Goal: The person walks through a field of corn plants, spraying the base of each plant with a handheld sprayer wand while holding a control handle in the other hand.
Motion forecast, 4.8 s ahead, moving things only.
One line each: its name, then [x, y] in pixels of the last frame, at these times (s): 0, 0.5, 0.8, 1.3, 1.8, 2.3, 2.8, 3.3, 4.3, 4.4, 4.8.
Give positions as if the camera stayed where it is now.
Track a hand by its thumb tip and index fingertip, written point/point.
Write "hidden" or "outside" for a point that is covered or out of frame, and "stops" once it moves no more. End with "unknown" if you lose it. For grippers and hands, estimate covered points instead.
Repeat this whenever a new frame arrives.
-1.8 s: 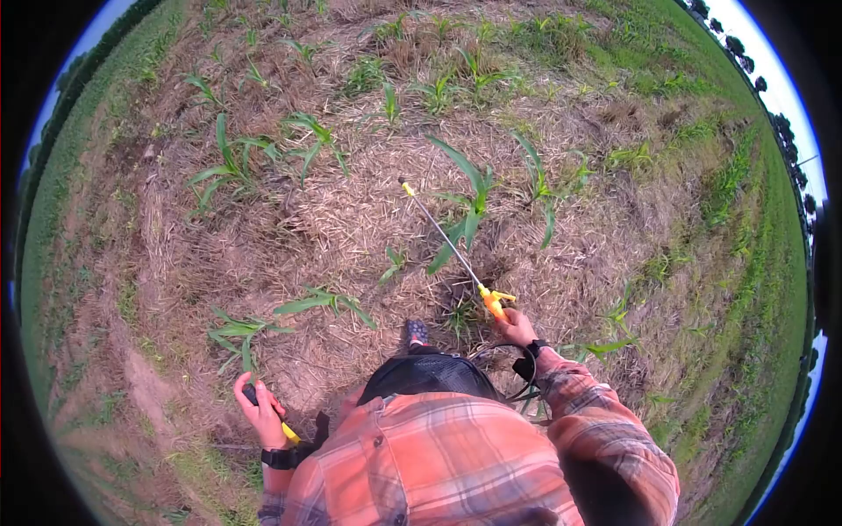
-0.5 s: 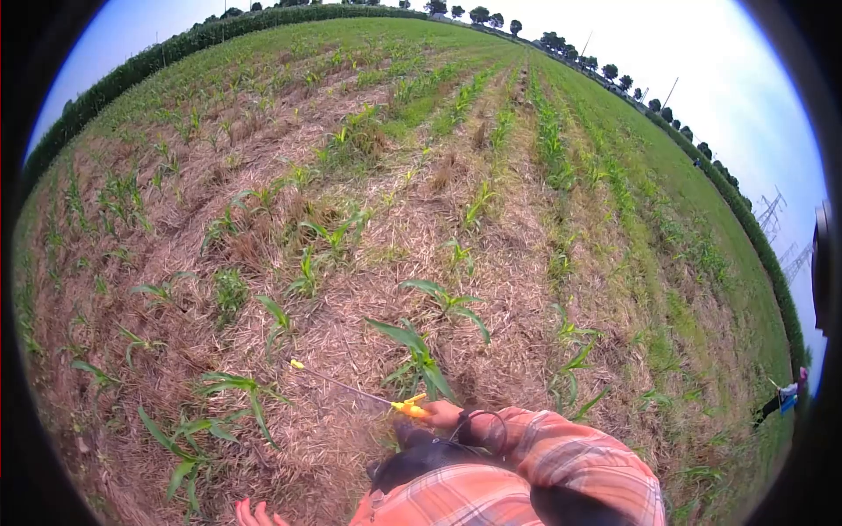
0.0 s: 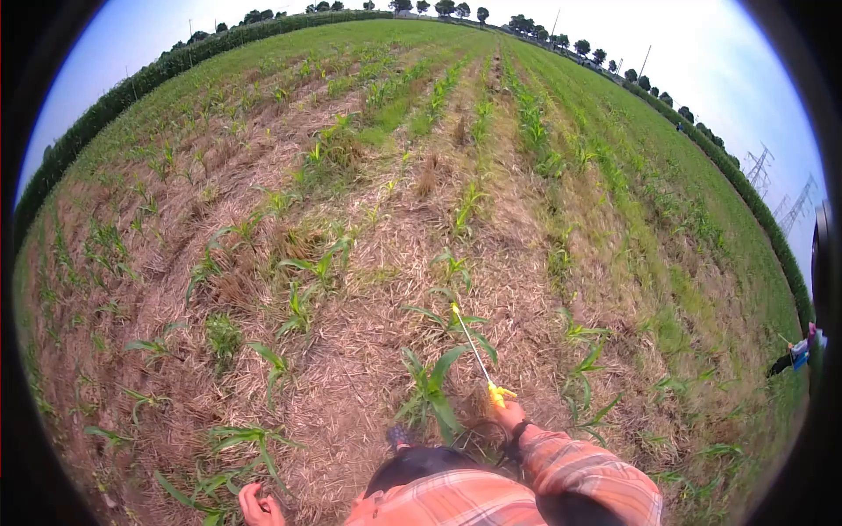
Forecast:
sprayer wand with yellow grip and nozzle: [479, 359] [506, 342] [432, 323] [325, 325] [452, 305] [498, 304] [394, 229] [419, 224] [522, 235] [502, 217] [445, 182]
yellow pump lever with black ribbed grip: [262, 505] [247, 430] [236, 395] [213, 355] [281, 269] [298, 219] [322, 205] [350, 183] [398, 166] [400, 159] [402, 139]
left hand: [263, 499]/[254, 486] [255, 425]/[230, 405] [242, 388]/[227, 367] [222, 349]/[209, 329] [292, 268]/[287, 255] [309, 217]/[306, 210] [328, 205]/[328, 200] [358, 184]/[356, 180] [403, 168]/[401, 164] [405, 161]/[403, 156] [411, 142]/[408, 138]
right hand: [494, 404]/[495, 411] [510, 384]/[510, 392] [451, 371]/[457, 376] [369, 363]/[374, 368] [453, 355]/[452, 361] [483, 333]/[478, 339] [408, 262]/[410, 268] [430, 251]/[432, 256] [517, 255]/[518, 263] [501, 238]/[502, 246] [466, 203]/[466, 211]

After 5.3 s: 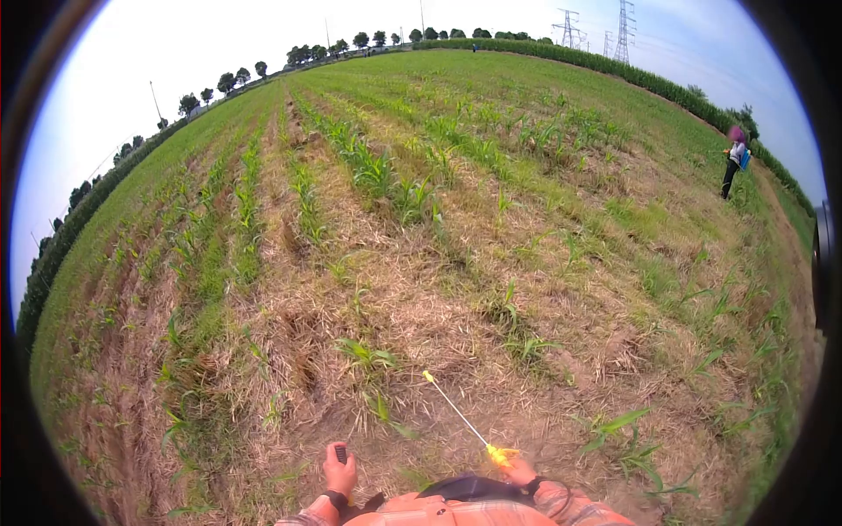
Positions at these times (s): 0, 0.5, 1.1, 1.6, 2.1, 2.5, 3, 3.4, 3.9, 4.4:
sprayer wand with yellow grip and nozzle: [466, 421] [586, 386] [472, 337] [393, 352] [474, 283] [527, 252] [441, 250] [378, 250] [413, 218] [452, 195]
yellow pump lever with black ribbed grip: [342, 458] [342, 432] [358, 374] [314, 356] [373, 298] [372, 281] [348, 267] [318, 230] [346, 225] [347, 204]
left hand: [350, 456]/[343, 449] [359, 429]/[345, 416] [365, 372]/[359, 368] [325, 350]/[317, 344] [379, 298]/[373, 292] [378, 280]/[374, 276] [352, 264]/[348, 262] [322, 228]/[316, 225] [349, 223]/[345, 221] [352, 203]/[348, 202]
right hand: [501, 468]/[501, 473] [584, 432]/[582, 437] [497, 375]/[500, 385] [452, 366]/[449, 370] [504, 309]/[508, 313] [550, 275]/[553, 278] [470, 263]/[473, 266] [422, 248]/[422, 252] [439, 227]/[442, 231] [463, 207]/[465, 211]

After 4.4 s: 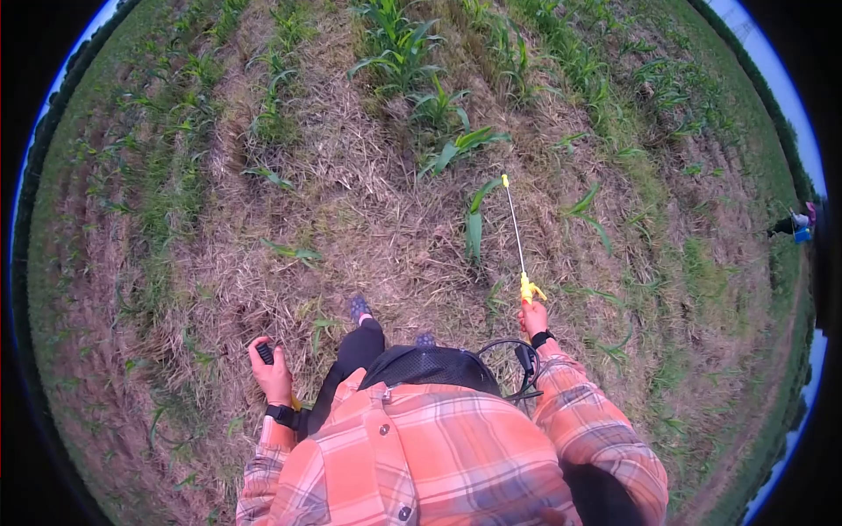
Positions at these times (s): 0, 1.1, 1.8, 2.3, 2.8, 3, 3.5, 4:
sprayer wand with yellow grip and nozzle: [518, 246] [299, 178] [426, 94] [369, 83] [278, 78] [282, 69] [356, 30] [370, 20]
yellow pump lever with black ribbed grip: [268, 358] [197, 242] [218, 146] [213, 120] [195, 111] [196, 100] [221, 50] [231, 37]
left hand: [278, 347]/[270, 340] [205, 233]/[198, 228] [227, 139]/[221, 135] [221, 114]/[216, 112] [202, 106]/[198, 104] [203, 95]/[199, 93] [227, 46]/[224, 45] [237, 35]/[233, 34]
right hand: [524, 300]/[522, 306] [349, 206]/[354, 206] [431, 131]/[430, 137] [385, 110]/[386, 116] [310, 83]/[315, 87] [310, 76]/[315, 82] [365, 48]/[365, 51] [375, 36]/[375, 40]

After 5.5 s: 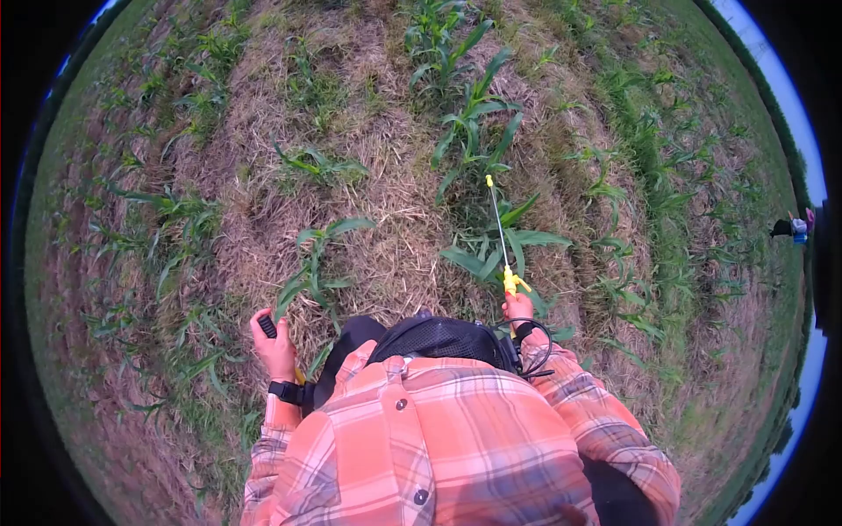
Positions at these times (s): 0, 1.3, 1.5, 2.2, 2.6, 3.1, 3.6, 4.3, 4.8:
sprayer wand with yellow grip and nozzle: [501, 237] [358, 138] [414, 124] [427, 89] [335, 62] [348, 44] [426, 20] [376, 6] outside
yellow pump lever with black ribbed grip: [271, 331] [225, 176] [243, 134] [253, 85] [242, 84] [249, 49] [283, 12] outside outside
left hand: [281, 320]/[270, 312] [234, 166]/[227, 161] [254, 127]/[247, 121] [262, 80]/[256, 77] [249, 80]/[244, 77] [256, 45]/[251, 44] [290, 10]/[285, 8] outside outside
right hand: [506, 292]/[505, 299] [394, 175]/[400, 179] [433, 160]/[437, 168] [437, 116]/[439, 123] [367, 74]/[374, 82] [376, 56]/[380, 62] [431, 39]/[433, 43] [391, 15]/[394, 18] outside/[359, 0]

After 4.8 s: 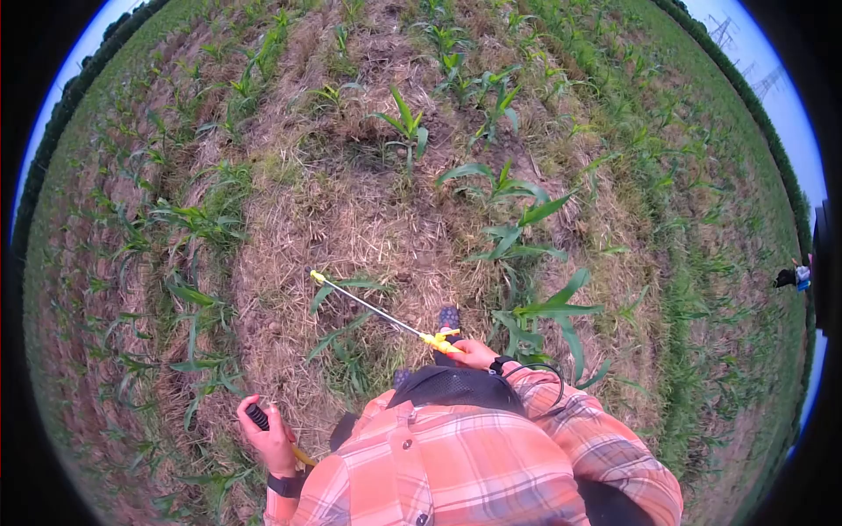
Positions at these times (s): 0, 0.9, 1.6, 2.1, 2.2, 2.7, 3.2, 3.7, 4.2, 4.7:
sprayer wand with yellow grip and nozzle: [385, 316] [525, 200] [385, 166] [398, 126] [418, 112] [497, 98] [430, 73] [346, 41] [369, 38] [434, 28]
yellow pump lever with black ribbed grip: [264, 423] [308, 258] [297, 197] [316, 154] [325, 126] [323, 93] [299, 68] [290, 52] [295, 37] [325, 6]
left hand: [273, 406]/[257, 396] [317, 244]/[298, 228] [306, 190]/[297, 185] [321, 151]/[316, 146] [331, 125]/[327, 121] [331, 92]/[327, 88] [306, 66]/[301, 64] [297, 49]/[293, 48] [300, 36]/[297, 35] [328, 6]/[325, 5]
right hand: [449, 355]/[450, 356] [530, 246]/[530, 253] [439, 193]/[440, 197] [441, 152]/[442, 156] [454, 142]/[454, 148] [497, 123]/[497, 128] [441, 92]/[441, 96] [380, 45]/[381, 50] [394, 45]/[396, 49] [438, 36]/[439, 40]

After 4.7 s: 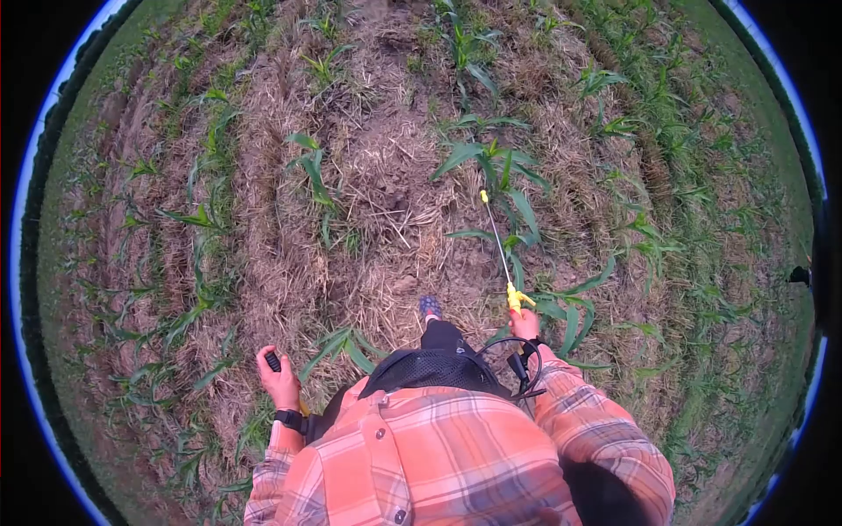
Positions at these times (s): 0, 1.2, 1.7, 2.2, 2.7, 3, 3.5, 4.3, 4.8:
sprayer wand with yellow grip and nozzle: [501, 254] [334, 157] [441, 107] [507, 97] [412, 56] [348, 32] [361, 14] outside outside
yellow pump lever with black ribbed grip: [276, 367] [231, 207] [270, 119] [289, 65] [292, 42] [277, 25] [277, 9] outside outside
left hand: [282, 356]/[272, 350] [239, 199]/[233, 194] [281, 113]/[274, 108] [298, 62]/[293, 57] [300, 40]/[296, 37] [285, 23]/[281, 21] [284, 7]/[280, 5] outside outside
right hand: [511, 311]/[511, 316] [391, 188]/[395, 194] [463, 144]/[465, 151] [508, 128]/[508, 135] [434, 76]/[437, 82] [380, 38]/[384, 44] [388, 21]/[390, 26] [452, 7]/[451, 10] outside

